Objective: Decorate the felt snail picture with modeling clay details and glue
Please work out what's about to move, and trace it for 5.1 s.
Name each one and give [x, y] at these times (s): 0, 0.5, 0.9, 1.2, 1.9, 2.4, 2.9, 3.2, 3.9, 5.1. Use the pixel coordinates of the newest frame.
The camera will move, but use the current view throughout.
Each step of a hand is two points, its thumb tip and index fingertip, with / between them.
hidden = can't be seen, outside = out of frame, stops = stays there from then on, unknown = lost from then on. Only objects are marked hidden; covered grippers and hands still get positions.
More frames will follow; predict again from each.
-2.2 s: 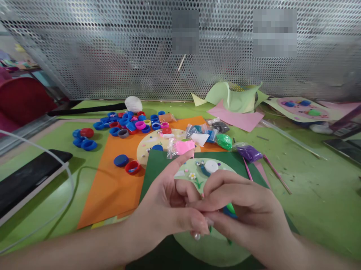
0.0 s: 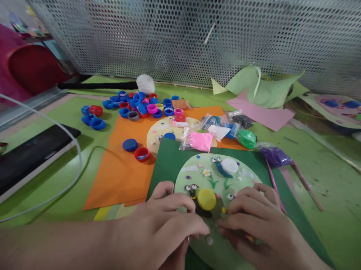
left hand: [175, 239]/[205, 240] [174, 252]/[221, 255] [177, 248]/[217, 244] [183, 245]/[213, 242] [183, 239]/[206, 237] [183, 237]/[207, 238] [188, 246]/[214, 245] [188, 248]/[215, 240] [194, 251]/[218, 236] [177, 209]/[196, 207]
right hand: [224, 219]/[223, 231] [220, 217]/[220, 229] [220, 217]/[221, 228] [220, 215]/[221, 225] [238, 230]/[214, 226] [238, 233]/[211, 223] [238, 232]/[215, 229] [240, 231]/[216, 230] [242, 226]/[216, 219] [249, 192]/[231, 183]

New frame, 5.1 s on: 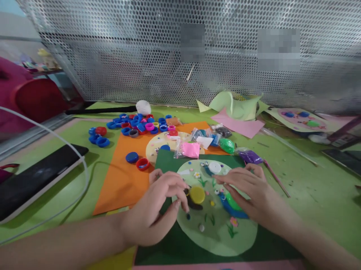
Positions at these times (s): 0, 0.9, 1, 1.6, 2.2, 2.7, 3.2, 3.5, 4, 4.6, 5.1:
bag of green modeling clay: [227, 146] [225, 144] [224, 142] [201, 157] [218, 142] [215, 153] [218, 144] [230, 163] [230, 164] [232, 170] [231, 172]
left hand: [174, 200]/[187, 192] [170, 174]/[175, 167] [173, 170]/[178, 162] [184, 159]/[189, 161] [220, 153]/[209, 161] [220, 164]/[207, 173] [206, 152]/[196, 162] [210, 160]/[198, 166] [210, 159]/[201, 117] [219, 163]/[182, 98] [215, 159]/[175, 102]
right hand: [229, 184]/[216, 179] [226, 148]/[223, 138] [223, 148]/[219, 136] [216, 156]/[197, 151] [225, 157]/[230, 151] [221, 156]/[224, 169] [238, 155]/[246, 174] [214, 167]/[219, 141] [214, 169]/[214, 151] [211, 176]/[212, 159] [211, 178]/[212, 162]

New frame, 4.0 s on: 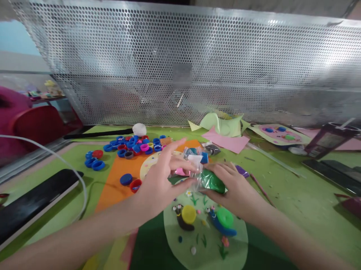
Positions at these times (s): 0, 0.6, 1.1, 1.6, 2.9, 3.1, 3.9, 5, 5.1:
bag of green modeling clay: [210, 181] [211, 185] [209, 187] [206, 181] [211, 196] [216, 183] [221, 168] stops
left hand: [195, 177]/[185, 142] [201, 181]/[169, 129] [198, 177]/[164, 131] [194, 167]/[170, 140] [196, 182]/[187, 188] [201, 189]/[199, 172] [182, 206]/[185, 183] [186, 220]/[178, 179] [187, 222]/[183, 182]
right hand: [203, 186]/[201, 170] [199, 193]/[199, 177] [198, 195]/[198, 180] [204, 181]/[198, 175] [202, 179]/[200, 184] [210, 170]/[207, 175] [215, 165]/[212, 156] [182, 232]/[183, 203] [182, 229]/[185, 202]

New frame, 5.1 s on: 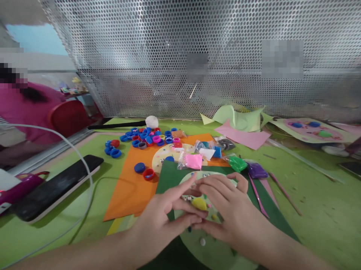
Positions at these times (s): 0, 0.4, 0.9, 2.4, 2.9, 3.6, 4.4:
left hand: [197, 213]/[194, 174] [193, 227]/[208, 187] [215, 255]/[216, 197] [209, 239]/[216, 188] [199, 223]/[210, 187] [196, 223]/[200, 176] [205, 217]/[193, 175]
right hand: [192, 219]/[195, 194] [210, 208]/[198, 185] [209, 208]/[194, 182] [202, 204]/[196, 189] [202, 201]/[206, 195] [205, 206]/[210, 198] [206, 212]/[191, 210]

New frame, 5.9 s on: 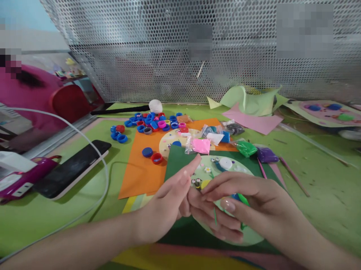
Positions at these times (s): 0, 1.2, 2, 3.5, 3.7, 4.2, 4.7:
small green clay strip: [215, 217] [218, 201] [215, 208] [217, 211] [214, 215] [210, 216] [210, 214]
left hand: [185, 171]/[195, 158] [220, 217]/[198, 159] [186, 216]/[206, 172] [215, 223]/[195, 160] [218, 222]/[197, 161] [214, 220]/[189, 158] [215, 222]/[187, 158]
right hand: [216, 201]/[209, 208] [221, 193]/[218, 200] [223, 205]/[219, 212] [219, 204]/[219, 211] [218, 205]/[220, 216] [231, 203]/[222, 201] [227, 209]/[218, 204]

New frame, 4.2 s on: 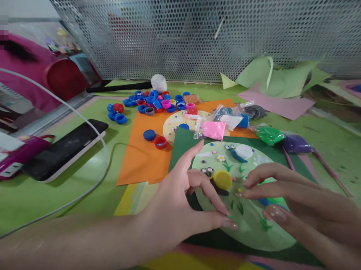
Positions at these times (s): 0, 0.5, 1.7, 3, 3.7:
left hand: [236, 223]/[200, 143] [238, 227]/[197, 142] [240, 243]/[204, 156] [203, 218]/[235, 161] [212, 245]/[272, 199]
right hand: [261, 204]/[246, 199] [254, 211]/[241, 203] [246, 228]/[248, 239] [236, 200]/[235, 210] [242, 190]/[237, 205]

